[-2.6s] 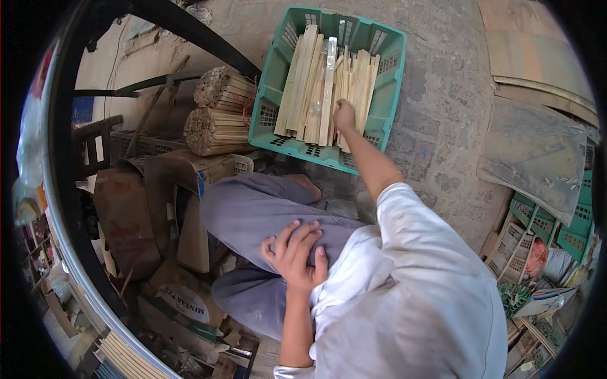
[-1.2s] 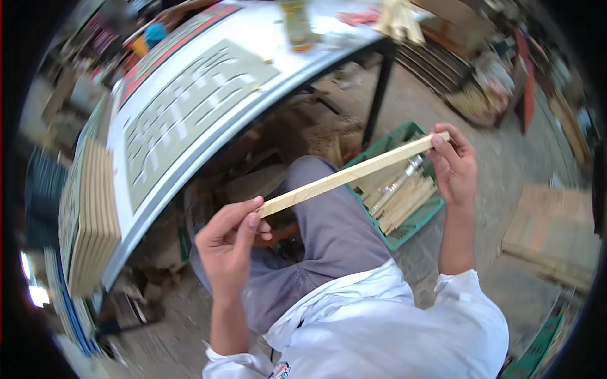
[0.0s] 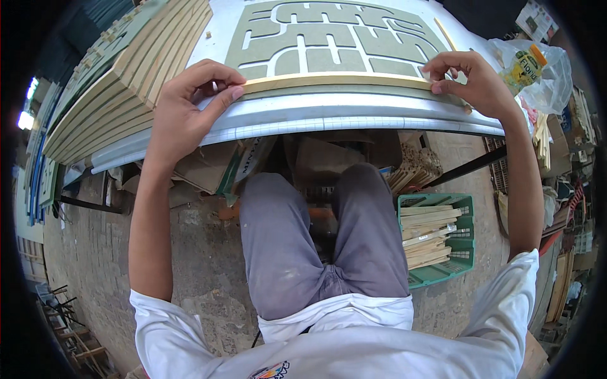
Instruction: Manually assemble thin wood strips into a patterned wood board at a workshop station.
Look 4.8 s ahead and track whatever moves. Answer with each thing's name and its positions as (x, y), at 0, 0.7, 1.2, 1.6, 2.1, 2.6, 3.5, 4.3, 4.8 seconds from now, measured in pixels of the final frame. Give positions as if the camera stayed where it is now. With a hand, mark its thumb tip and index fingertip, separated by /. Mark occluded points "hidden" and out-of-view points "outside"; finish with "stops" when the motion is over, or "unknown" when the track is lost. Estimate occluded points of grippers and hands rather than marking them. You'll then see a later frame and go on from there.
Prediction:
short pale wood strip: (337, 80) (549, 180) (560, 149) (379, 86) (343, 78) (344, 83) (340, 74) (346, 80) (345, 80)
left hand: (237, 94)/(244, 80) (229, 101)/(236, 73) (212, 97)/(219, 81) (187, 95)/(180, 31) (238, 87)/(249, 74) (248, 84)/(262, 75) (219, 82)/(246, 78) (279, 90)/(299, 63) (293, 114)/(307, 74)
right hand: (437, 85)/(430, 78) (545, 251)/(540, 245) (563, 207)/(561, 201) (510, 169)/(519, 149) (445, 92)/(439, 73) (442, 99)/(433, 85) (442, 71)/(427, 73) (410, 78)/(403, 72) (408, 81)/(403, 76)

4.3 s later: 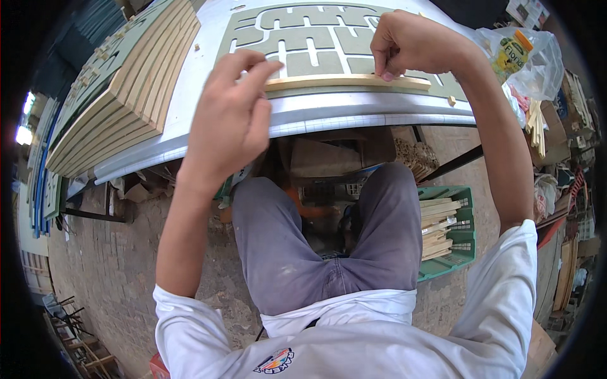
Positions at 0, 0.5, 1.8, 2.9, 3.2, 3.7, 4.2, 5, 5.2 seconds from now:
short pale wood strip: (332, 81) (330, 81) (451, 56) stops
taped bundle of wood strips: hidden hidden (439, 252) (419, 252) (424, 249) (424, 249) (424, 249) (433, 245) (433, 247)
left hand: (258, 101)/(275, 73) (274, 121)/(284, 82) (264, 173)/(268, 155) (282, 166)/(289, 157) (284, 167)/(290, 160) (284, 169)/(287, 166) stops
right hand: (388, 75)/(381, 70) (387, 78)/(382, 74) (435, 236)/(428, 241) (398, 245)/(403, 260) (404, 233)/(410, 243) (402, 227)/(405, 238) (407, 240)/(405, 242) (408, 249)/(414, 256) (406, 247)/(409, 254)

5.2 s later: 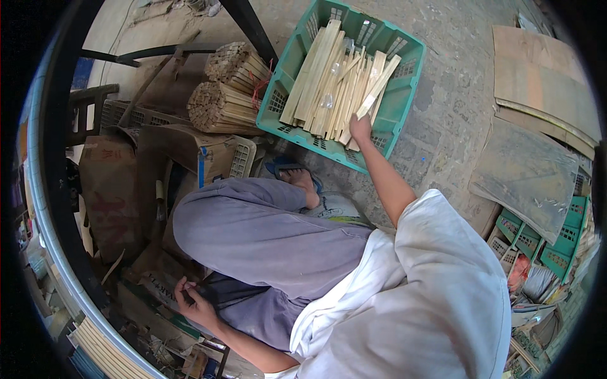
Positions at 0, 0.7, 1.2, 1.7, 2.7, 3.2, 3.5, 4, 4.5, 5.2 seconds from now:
long pale wood strip: hidden hidden hidden hidden (353, 114) (317, 118) (325, 100) (307, 96) (319, 106) (336, 93)
long pale wood strip: hidden hidden hidden hidden (366, 109) (435, 63) (451, 69) (360, 106) (466, 61) (408, 10)
clear plastic tape: hidden hidden hidden hidden hidden (348, 157) (351, 151) (345, 150) (425, 71) (363, 40)
taped bundle of wood strips: (368, 91) (354, 89) (365, 92) stops
left hand: (185, 285)/(185, 277) (186, 285)/(186, 278) (186, 286)/(186, 279) (188, 287)/(188, 280) (362, 130)/(363, 132) (322, 110)/(335, 126) (327, 105)/(339, 116) (320, 102)/(321, 105) (319, 107)/(338, 112) (345, 111)/(354, 118)
right hand: (350, 114)/(363, 112) (325, 99)/(347, 95) (308, 98)/(326, 93) (322, 94)/(329, 96) (375, 133)/(367, 138) (448, 91)/(444, 93) (442, 99)/(436, 103) (346, 154)/(351, 146) (440, 77)/(437, 80) (356, 54)/(364, 51)

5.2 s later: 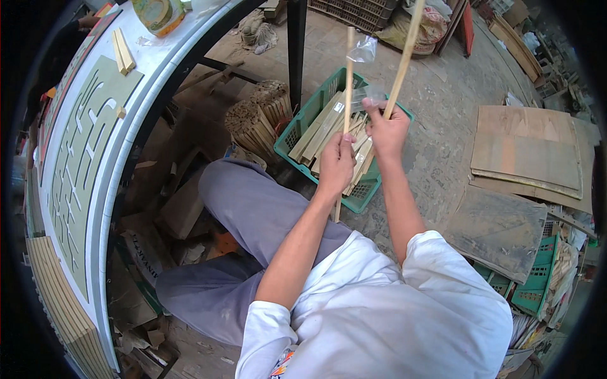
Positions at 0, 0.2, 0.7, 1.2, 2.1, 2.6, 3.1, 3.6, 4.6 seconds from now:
long pale wood strip: (346, 125) (340, 126) (356, 124) (327, 119) (313, 133) (333, 120) (368, 131) (357, 129) (353, 130)
long pale wood strip: (399, 81) (431, 99) (394, 60) (424, 87) (399, 170) (435, 161) (407, 153) (411, 157) (407, 152)
clear plastic tape: (370, 96) (408, 92) (380, 52) (405, 110) (375, 193) (407, 168) (384, 174) (377, 173) (380, 165)
left hand: (350, 137)/(354, 145) (343, 136)/(352, 147) (357, 142)/(359, 150) (337, 126)/(341, 136) (311, 118)/(315, 125) (344, 127)/(338, 136) (379, 165)/(371, 158) (371, 161)/(362, 152) (368, 157)/(359, 151)
right hand: (364, 103)/(369, 103) (405, 90)/(406, 97) (370, 58)/(375, 60) (410, 109)/(411, 105) (380, 192)/(383, 174) (414, 174)/(420, 157) (385, 173)/(394, 151) (388, 163)/(403, 146) (384, 157)/(398, 147)

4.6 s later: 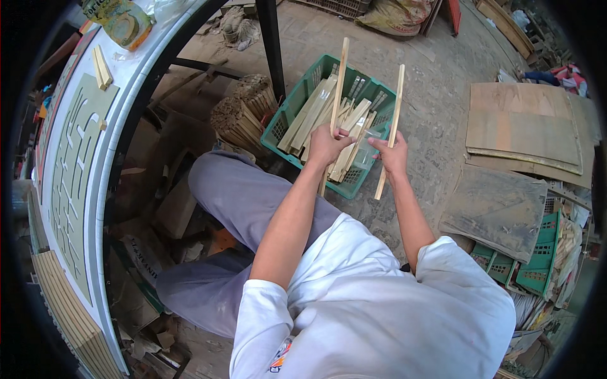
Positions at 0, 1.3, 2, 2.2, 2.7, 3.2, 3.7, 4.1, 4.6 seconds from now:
long pale wood strip: (335, 116) (328, 117) (323, 121) (321, 122) (324, 122) (327, 119) (332, 111) (342, 106) (349, 107)
long pale wood strip: (393, 133) (387, 143) (377, 140) (378, 140) (370, 143) (366, 139) (369, 132) (358, 118) (353, 103)
clear plastic tape: (366, 148) (357, 146) (353, 145) (352, 145) (350, 144) (349, 139) (349, 139) hidden hidden
left hand: (352, 141)/(342, 136) (345, 142)/(335, 140) (344, 141)/(332, 140) (342, 141)/(328, 139) (344, 141)/(336, 141) (348, 132)/(335, 139) (330, 113)/(339, 120) (335, 112)/(343, 115) (336, 107)/(335, 102)
right hand: (369, 140)/(384, 128) (371, 142)/(377, 133) (354, 145)/(371, 133) (355, 145)/(374, 133) (355, 147)/(374, 137) (349, 145)/(368, 135) (351, 139)/(363, 130) (357, 121)/(347, 117) (356, 120)/(348, 120)

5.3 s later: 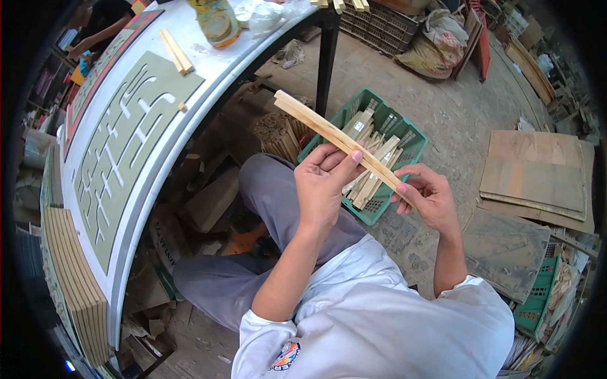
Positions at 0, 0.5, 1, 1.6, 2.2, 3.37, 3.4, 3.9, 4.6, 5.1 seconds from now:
long pale wood strip: (340, 144) (204, 116) (146, 69) (103, 166) (115, 207) (126, 190) (125, 195) (124, 197) (125, 193) (124, 199)
long pale wood strip: (343, 138) (210, 108) (167, 61) (143, 90) stops
left hand: (355, 153)/(351, 143) (193, 234)/(172, 208) (83, 285)/(84, 280) (88, 270)/(80, 269) (106, 268)/(96, 261) (103, 269)/(97, 264) (104, 270)/(97, 264) (107, 272)/(100, 263) (104, 265)/(101, 261) (106, 269)/(94, 260)
right hand: (399, 187)/(395, 172) (324, 167)/(314, 152) (187, 62)/(196, 54) (139, 113)/(136, 107) (148, 132)/(139, 138) (199, 80)/(189, 76) (202, 78)/(192, 76) (200, 77)/(191, 77) (196, 77)/(191, 76) (195, 84)/(186, 84)

